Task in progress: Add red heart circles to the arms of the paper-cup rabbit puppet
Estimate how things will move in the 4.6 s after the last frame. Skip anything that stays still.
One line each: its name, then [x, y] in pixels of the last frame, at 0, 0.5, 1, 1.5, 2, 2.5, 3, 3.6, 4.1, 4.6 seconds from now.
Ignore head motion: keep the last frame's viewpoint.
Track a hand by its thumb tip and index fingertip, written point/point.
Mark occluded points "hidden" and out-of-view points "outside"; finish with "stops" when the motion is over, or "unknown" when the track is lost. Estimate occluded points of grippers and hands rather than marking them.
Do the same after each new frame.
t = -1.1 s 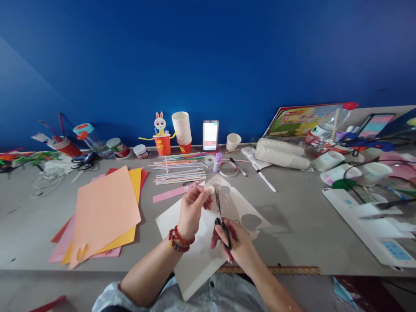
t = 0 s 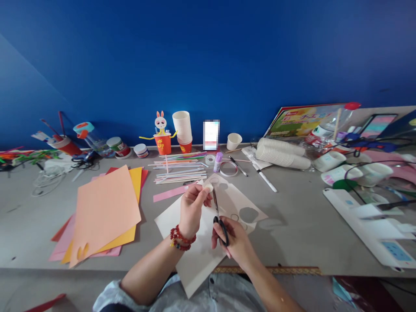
black-handled scissors: [219, 219] [219, 219] [222, 221] [251, 223] [247, 219] stops
left hand: [209, 188]/[206, 195] [209, 188]/[206, 196] [208, 188]/[205, 194] [219, 191]/[213, 197] [225, 197]/[218, 204] [226, 198]/[219, 206] [223, 198]/[217, 205] stops
right hand: [211, 221]/[217, 234] [209, 221]/[217, 234] [214, 226]/[222, 238] [242, 232]/[257, 239] [240, 232]/[256, 234] [240, 231]/[255, 236] [239, 233]/[252, 236] [237, 226]/[247, 239] [238, 226]/[252, 239] [241, 223]/[253, 236]

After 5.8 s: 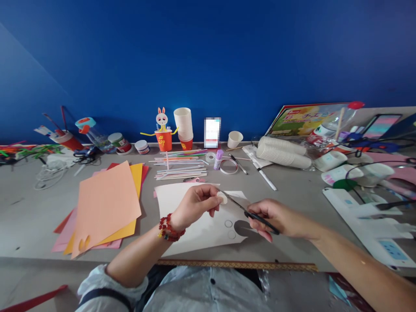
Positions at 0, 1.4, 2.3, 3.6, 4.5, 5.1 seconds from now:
black-handled scissors: [249, 213] [250, 206] [245, 199] [230, 221] [235, 221] [242, 207]
right hand: [245, 224]/[259, 230] [245, 219]/[257, 221] [225, 203]/[228, 208] [224, 230]/[229, 235] [226, 231]/[241, 234] [230, 218]/[236, 219]

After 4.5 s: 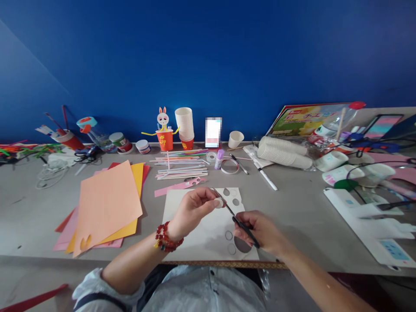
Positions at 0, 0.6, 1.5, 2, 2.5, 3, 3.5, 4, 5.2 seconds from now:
black-handled scissors: [236, 220] [243, 207] [240, 198] [232, 218] [231, 218] [231, 218] [231, 218] [242, 209] [286, 194]
white paper sheet with round holes: [210, 225] [210, 225] [210, 225] [210, 225] [210, 225] [210, 225] [210, 225] [210, 225] [249, 216]
left hand: [222, 201]/[217, 204] [221, 202]/[217, 207] [222, 204]/[220, 212] [217, 196]/[217, 202] [220, 196]/[217, 203] [219, 197]/[217, 204] [219, 198]/[216, 204] [216, 197]/[215, 202] [243, 223]/[245, 224]
right hand: [228, 231]/[242, 234] [231, 218]/[237, 218] [222, 205]/[226, 210] [225, 228]/[227, 231] [226, 229]/[228, 233] [224, 229]/[228, 234] [226, 228]/[233, 236] [234, 214]/[242, 219] [277, 206]/[274, 199]

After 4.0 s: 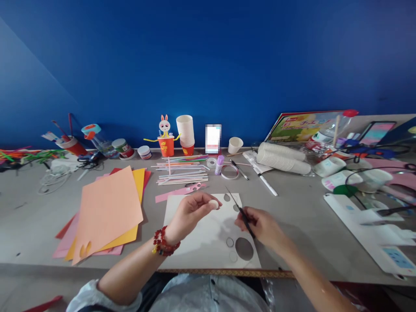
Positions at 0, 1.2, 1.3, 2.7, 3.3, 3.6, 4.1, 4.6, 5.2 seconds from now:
black-handled scissors: [242, 214] [286, 199] [286, 199] [286, 199] [286, 199] [289, 201] [293, 203] [235, 229] [226, 227]
white paper sheet with round holes: [212, 231] [249, 221] [251, 221] [248, 217] stops
small white paper circle: [214, 205] hidden hidden [212, 205] [212, 204] [210, 219] [206, 217] [216, 208] [212, 209]
left hand: [216, 203]/[216, 207] [244, 229]/[246, 230] [246, 225]/[247, 227] [212, 198]/[211, 204] [213, 206]/[211, 207] [213, 220]/[215, 222] [205, 217]/[202, 218] [219, 205]/[214, 208] [215, 204]/[208, 207]
right hand: [234, 220]/[243, 225] [277, 211]/[274, 205] [270, 213]/[266, 207] [213, 202]/[217, 203] [215, 205]/[217, 208] [275, 197]/[272, 196] [296, 209]/[294, 206] [233, 240]/[236, 240] [230, 237]/[226, 239]

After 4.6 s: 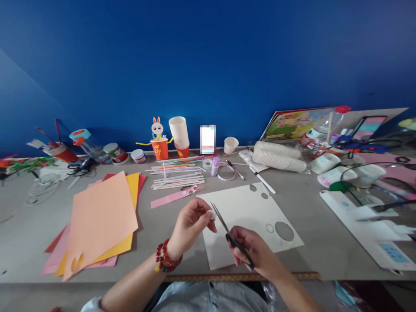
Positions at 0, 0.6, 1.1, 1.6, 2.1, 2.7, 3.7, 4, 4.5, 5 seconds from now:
black-handled scissors: [231, 237] [222, 235] [221, 234] [222, 233] [224, 233] [225, 232] [228, 233] stops
left hand: [214, 211]/[209, 214] [210, 211]/[203, 214] [210, 210]/[203, 213] [209, 210]/[204, 213] [210, 210]/[204, 213] [209, 209]/[204, 212] [207, 209]/[202, 212] stops
right hand: [229, 248]/[233, 246] [227, 245]/[223, 246] [225, 244]/[223, 246] [225, 244]/[226, 245] [225, 243]/[229, 243] [221, 243]/[231, 243] [223, 244]/[234, 244] [223, 244]/[235, 244] [224, 244]/[236, 244] [224, 244]/[239, 243]

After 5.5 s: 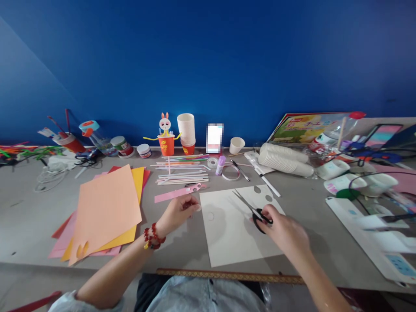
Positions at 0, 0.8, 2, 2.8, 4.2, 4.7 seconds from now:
small white paper circle: [211, 216] hidden [214, 204] hidden hidden hidden
left hand: [201, 206]/[199, 208] [197, 212]/[197, 208] [205, 203]/[208, 204] [204, 206]/[207, 205] [216, 202]/[216, 192] unknown
right hand: [256, 219]/[263, 218] [215, 218]/[210, 216] [218, 201]/[216, 203] [217, 205]/[215, 204] [207, 209]/[205, 204] [189, 275]/[179, 233]

